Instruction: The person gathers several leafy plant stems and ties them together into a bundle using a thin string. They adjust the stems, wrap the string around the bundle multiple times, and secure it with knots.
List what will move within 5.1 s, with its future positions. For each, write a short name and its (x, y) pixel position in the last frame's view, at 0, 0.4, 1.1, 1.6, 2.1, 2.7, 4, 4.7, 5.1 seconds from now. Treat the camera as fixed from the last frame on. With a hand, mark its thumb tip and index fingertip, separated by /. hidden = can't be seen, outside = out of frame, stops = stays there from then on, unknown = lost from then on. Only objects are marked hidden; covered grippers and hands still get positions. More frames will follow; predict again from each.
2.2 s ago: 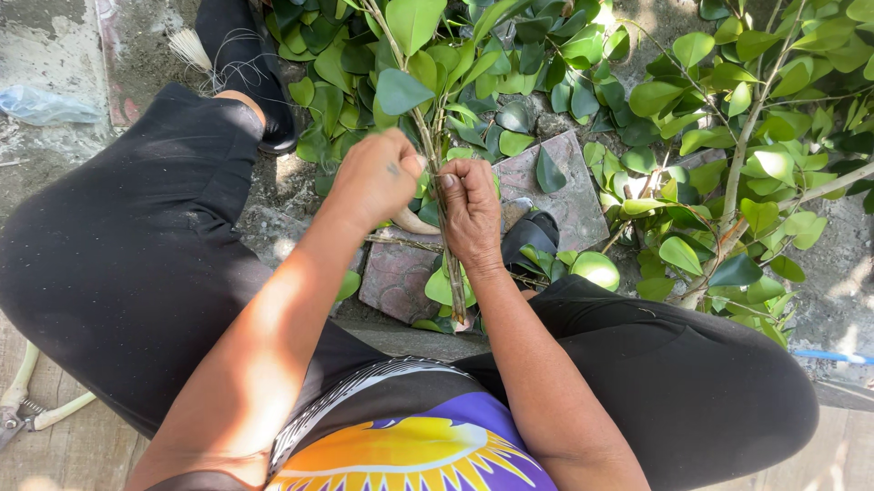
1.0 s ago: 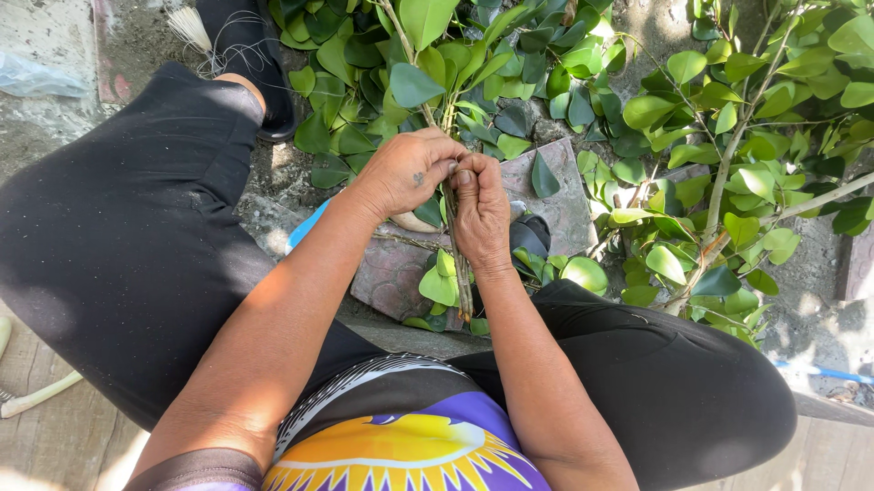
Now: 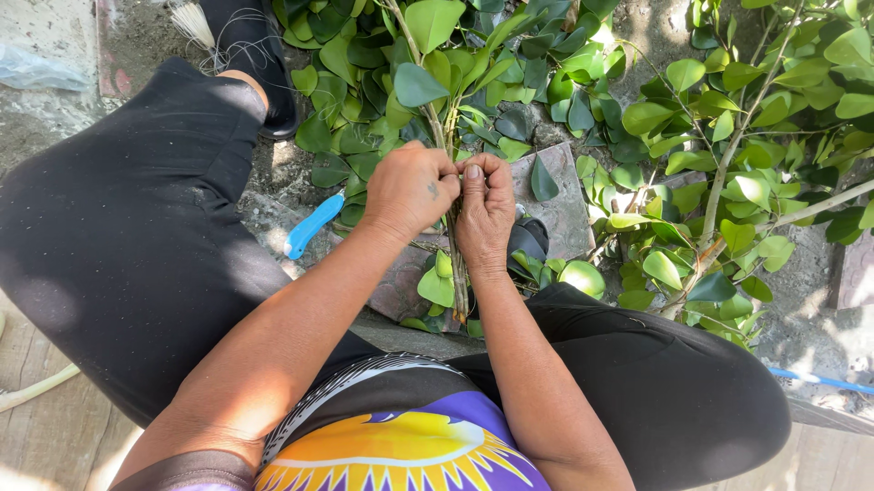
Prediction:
thin white string: (459, 172) (456, 163) (458, 168) (457, 168) (460, 171) (455, 166) (444, 154) (446, 160) (446, 164)
left hand: (454, 180)/(447, 177) (454, 171)/(446, 159) (452, 168)/(453, 160) (449, 175)/(447, 166) (453, 180)/(446, 166) (437, 162)/(430, 166) (424, 152)/(418, 161) (444, 157)/(439, 150) (435, 141)/(434, 150)
right hand: (472, 167)/(468, 165) (471, 167)/(467, 163) (477, 162)/(472, 161) (475, 164)/(471, 161) (477, 164)/(470, 162) (478, 162)/(471, 164) (475, 145)/(473, 151) (451, 169)/(452, 177) (457, 168)/(468, 163)

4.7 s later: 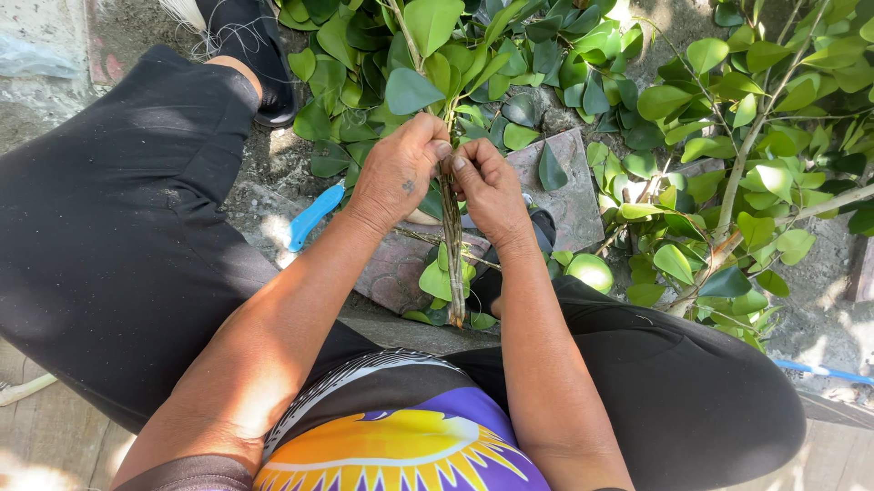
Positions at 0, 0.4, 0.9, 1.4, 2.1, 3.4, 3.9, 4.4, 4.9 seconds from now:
bundle of leafy stems: (436, 109) (435, 110) (434, 114) (435, 113) (438, 111) (454, 115) (446, 119) (440, 106) (433, 99)
left hand: (446, 146)/(440, 139) (437, 130)/(436, 139) (461, 143)/(460, 154) (461, 139)/(464, 147) (450, 126)/(448, 135) (440, 151)/(440, 137) (414, 142)/(411, 140) (453, 158)/(444, 151) (472, 144)/(472, 127)
right hand: (453, 160)/(455, 167) (460, 158)/(471, 153) (475, 156)/(463, 171) (466, 153)/(451, 167) (464, 164)/(455, 165) (502, 138)/(499, 133) (500, 140)/(502, 142) (458, 157)/(455, 154) (461, 161)/(456, 159)

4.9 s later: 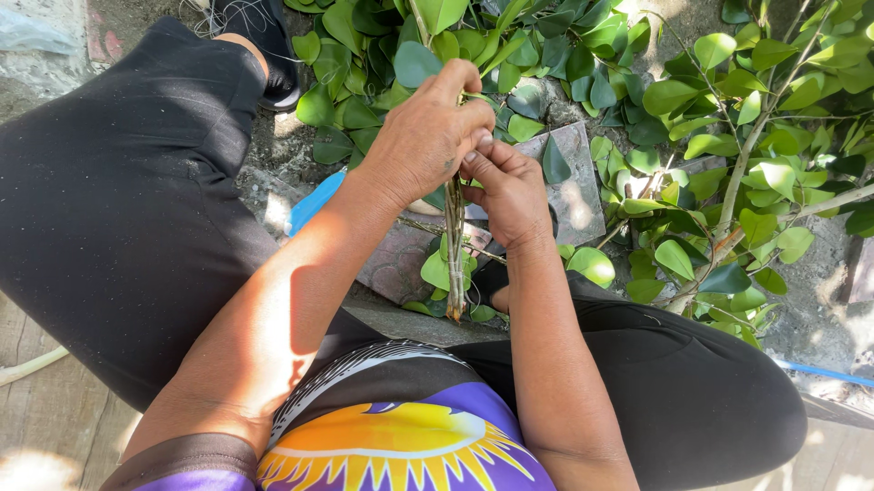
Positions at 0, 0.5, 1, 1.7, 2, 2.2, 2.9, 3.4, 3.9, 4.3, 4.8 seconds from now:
bundle of leafy stems: (445, 89) (444, 100) (442, 93) (435, 102) (437, 99) (439, 94) (440, 92) (447, 108) (445, 109) (427, 111) (421, 104)
thin white string: (471, 145) (473, 143) (463, 141) (465, 143) (466, 148) (469, 148) (465, 147) (453, 128) (450, 140) (433, 156) (430, 176)
left hand: (485, 137)/(485, 119) (465, 149)/(461, 134) (457, 152)/(452, 132) (465, 167)/(460, 155) (461, 155)/(457, 143) (464, 140)/(460, 131) (462, 147)/(453, 138) (426, 100)/(423, 111) (420, 106)/(420, 124) (453, 119)/(421, 152) (441, 162)/(422, 147)
right hand: (470, 154)/(465, 152) (477, 148)/(472, 143) (475, 143)/(470, 140) (478, 147)/(471, 143) (479, 144)/(474, 138) (483, 141)/(477, 133) (487, 139)/(479, 133) (500, 133)/(493, 133) (498, 132)/(491, 137) (441, 175)/(454, 154) (446, 189)/(418, 190)

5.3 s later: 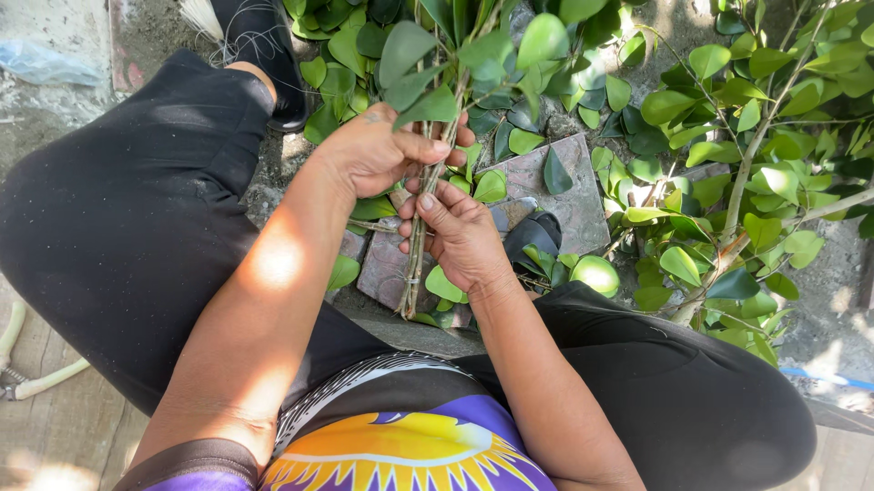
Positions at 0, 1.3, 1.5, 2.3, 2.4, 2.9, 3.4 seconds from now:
bundle of leafy stems: (451, 116) (452, 130) (450, 133) (455, 129) (457, 128) (471, 132) (486, 126)
thin white string: (432, 175) (418, 184) (433, 196) (407, 152) (409, 148) hidden hidden
left hand: (440, 151)/(453, 124) (373, 154)/(373, 160) (419, 183)/(402, 152) (341, 132)/(346, 139) (345, 136)/(349, 137) (381, 134)/(390, 127) (326, 216)/(319, 204)
right hand: (426, 198)/(411, 190) (463, 203)/(464, 194) (459, 208)/(462, 198) (451, 202)/(473, 178) (451, 200)/(470, 178) (495, 184)/(489, 181) (524, 186)/(511, 185)

